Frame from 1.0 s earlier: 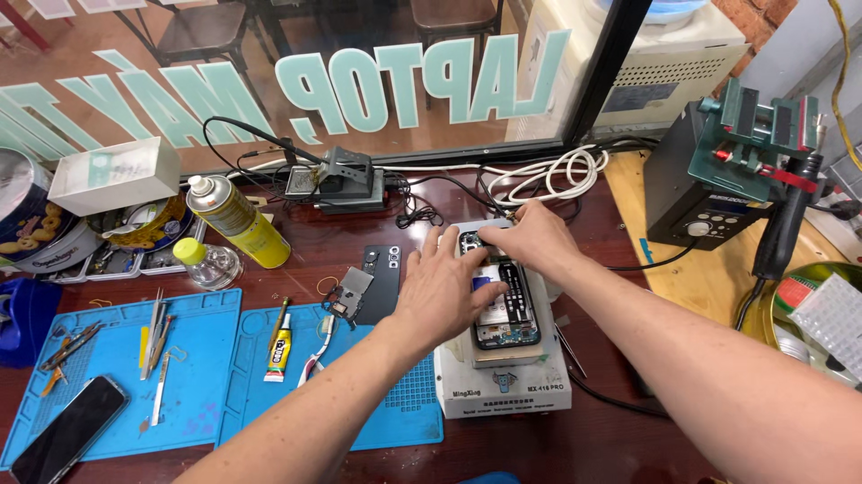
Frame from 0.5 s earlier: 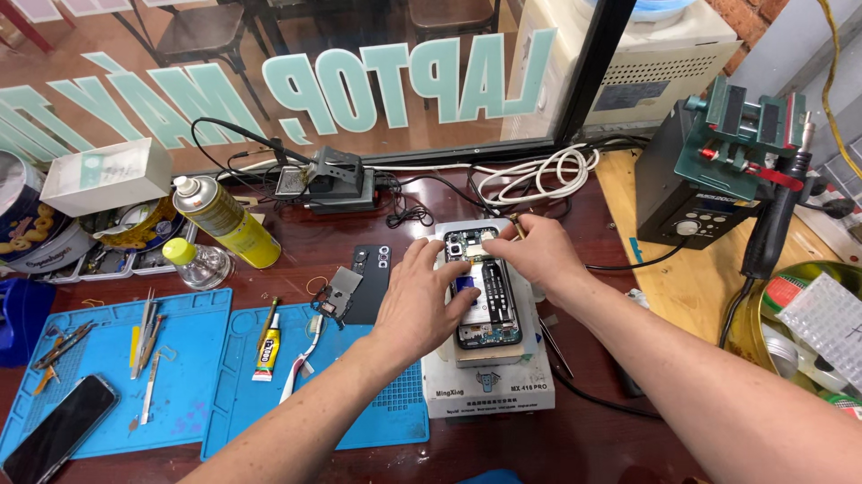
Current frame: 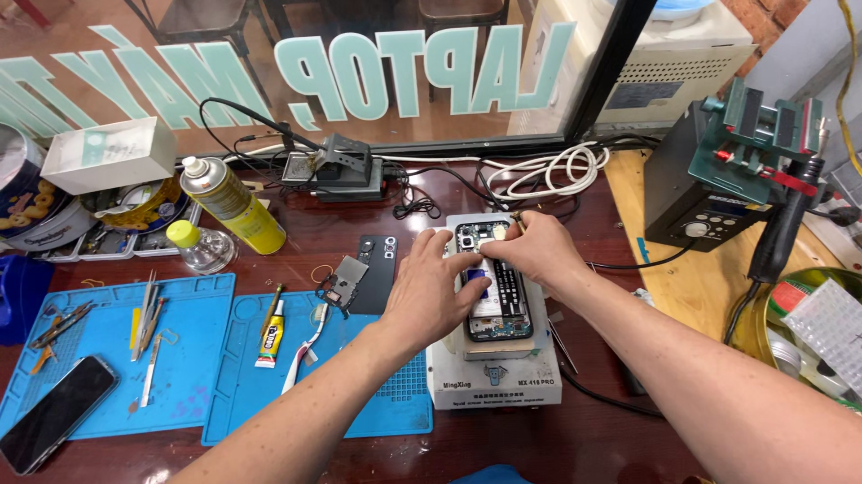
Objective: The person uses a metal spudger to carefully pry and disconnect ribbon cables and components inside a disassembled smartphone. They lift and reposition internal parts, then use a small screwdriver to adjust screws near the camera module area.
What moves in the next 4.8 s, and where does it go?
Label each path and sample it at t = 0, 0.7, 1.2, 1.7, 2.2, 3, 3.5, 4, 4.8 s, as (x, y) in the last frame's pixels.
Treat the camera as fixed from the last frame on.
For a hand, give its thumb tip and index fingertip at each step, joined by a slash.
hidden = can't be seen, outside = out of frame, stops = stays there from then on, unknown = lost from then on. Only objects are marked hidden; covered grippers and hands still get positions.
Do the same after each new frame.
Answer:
small brass-colored screwdriver: (520, 225) (528, 225) (528, 226) (522, 225) (521, 224) (519, 223) (519, 227) (534, 268) (552, 295)
left hand: (484, 290)/(479, 259) (484, 266)/(488, 252) (480, 263)/(482, 255) (477, 271)/(478, 267) (473, 258)/(442, 254) (476, 259)/(451, 259) (476, 256)/(450, 258) (479, 293)/(437, 255) (502, 342)/(502, 288)
right hand: (484, 250)/(510, 245) (505, 239)/(513, 239) (500, 242)/(511, 241) (489, 249)/(512, 246) (489, 251)/(512, 246) (487, 250)/(512, 246) (488, 251)/(515, 247) (503, 285)/(518, 278) (524, 316)/(529, 300)

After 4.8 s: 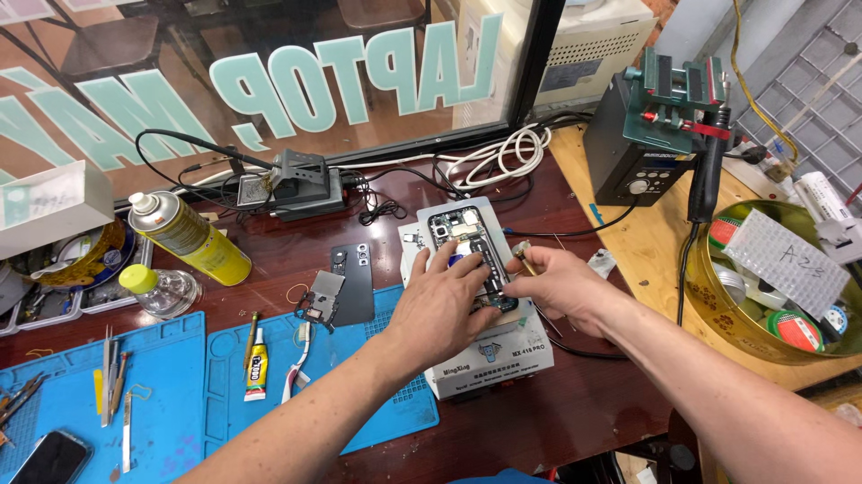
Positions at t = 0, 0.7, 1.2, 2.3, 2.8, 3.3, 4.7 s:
small brass-colored screwdriver: (529, 266) (528, 268) (526, 267) (520, 262) (521, 266) (523, 269) (492, 237)
left hand: (494, 317)/(484, 268) (496, 328)/(497, 280) (473, 325)/(468, 314) (477, 340)/(481, 314) (476, 338)/(483, 316) (480, 330)/(486, 316) (308, 306)/(301, 301)
right hand: (508, 290)/(509, 275) (507, 296)/(507, 279) (507, 294)/(512, 278) (501, 287)/(510, 276) (503, 291)/(511, 282) (502, 292)/(509, 282) (475, 240)/(481, 248)

